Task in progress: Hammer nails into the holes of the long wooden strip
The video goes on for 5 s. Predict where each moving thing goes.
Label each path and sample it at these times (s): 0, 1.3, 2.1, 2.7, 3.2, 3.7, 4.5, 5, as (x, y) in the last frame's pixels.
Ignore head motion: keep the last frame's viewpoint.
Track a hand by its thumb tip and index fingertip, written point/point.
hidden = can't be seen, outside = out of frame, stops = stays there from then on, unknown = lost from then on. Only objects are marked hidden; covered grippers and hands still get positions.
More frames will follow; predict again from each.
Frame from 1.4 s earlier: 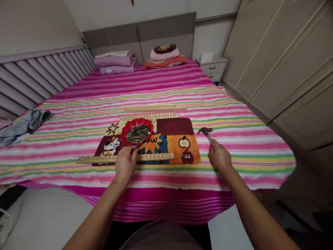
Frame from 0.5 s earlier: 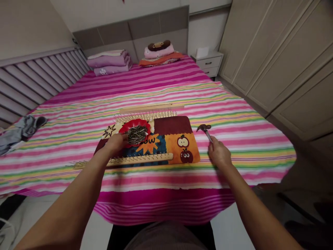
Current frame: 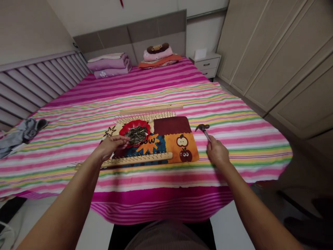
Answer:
claw hammer with black handle: (210, 141) (209, 139) (209, 139) (208, 139) (210, 144) (185, 171) (180, 173) (195, 159)
small steel nail: (129, 141) (160, 162) (162, 156) (162, 155) stops
left hand: (128, 141)/(129, 139) (161, 160)/(156, 161) (163, 157)/(161, 158) (163, 156)/(162, 157) (163, 156)/(164, 157) (164, 156)/(166, 160) stops
right hand: (209, 142)/(209, 136) (210, 143)/(209, 135) (210, 143)/(209, 135) (209, 143)/(209, 135) (210, 147)/(208, 139) (186, 175)/(179, 162) (181, 175)/(173, 163) (196, 162)/(190, 149)

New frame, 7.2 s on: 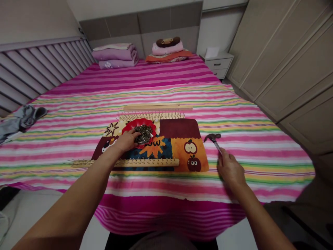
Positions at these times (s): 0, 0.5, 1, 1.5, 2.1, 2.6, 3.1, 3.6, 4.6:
small steel nail: hidden hidden hidden hidden hidden hidden (139, 163) (172, 165) (171, 162)
left hand: (137, 144)/(140, 134) (140, 144)/(143, 139) (141, 146)/(142, 143) (140, 141)/(141, 138) (134, 149)/(130, 151) (136, 154)/(133, 158) (140, 163)/(134, 159) (175, 167)/(170, 164) (173, 163)/(171, 163)

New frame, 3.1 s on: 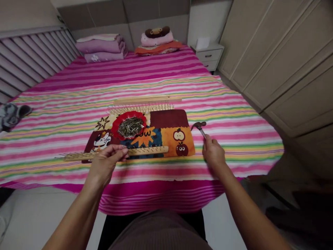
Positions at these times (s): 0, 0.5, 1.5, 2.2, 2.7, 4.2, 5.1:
claw hammer with black handle: (206, 139) (206, 138) (206, 138) (202, 150) (182, 170) (207, 143) (206, 150)
long wooden strip studded with nails: (117, 153) (117, 153) (117, 153) (117, 153) (117, 153) (117, 153) (109, 155)
small steel nail: (128, 150) (160, 151) (161, 150) (163, 148) (163, 148) hidden hidden
left hand: (129, 149)/(124, 148) (162, 152)/(159, 151) (162, 150)/(161, 150) (164, 149)/(165, 151) (165, 150)/(166, 154) (164, 154)/(165, 150) (126, 170)/(128, 165)
right hand: (205, 141)/(206, 135) (205, 142)/(206, 134) (206, 142)/(206, 134) (204, 152)/(200, 143) (183, 171)/(177, 160) (208, 146)/(207, 140) (167, 154)/(165, 143)

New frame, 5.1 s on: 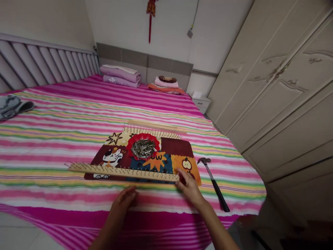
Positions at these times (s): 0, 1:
long wooden strip studded with nails: (125, 173) (141, 182)
left hand: (136, 193)/(135, 187) (132, 177)/(141, 175)
right hand: (177, 181)/(175, 169) (202, 199)/(198, 185)

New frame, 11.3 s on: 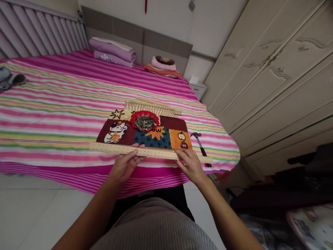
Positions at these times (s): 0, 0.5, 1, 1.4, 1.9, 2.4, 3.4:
long wooden strip with empty holes: (151, 153) (151, 155) (151, 156) (156, 147) (160, 144) stops
left hand: (138, 150)/(137, 144) (133, 152)/(133, 149) (124, 152)/(121, 154) (129, 147)/(128, 148) (126, 153)/(124, 151) (128, 153)/(125, 152) (142, 130)/(142, 131)
right hand: (178, 158)/(174, 151) (182, 161)/(176, 154) (172, 162)/(168, 156) (173, 151)/(170, 147) (175, 147)/(173, 144) (175, 148)/(172, 144) (177, 147)/(175, 140)

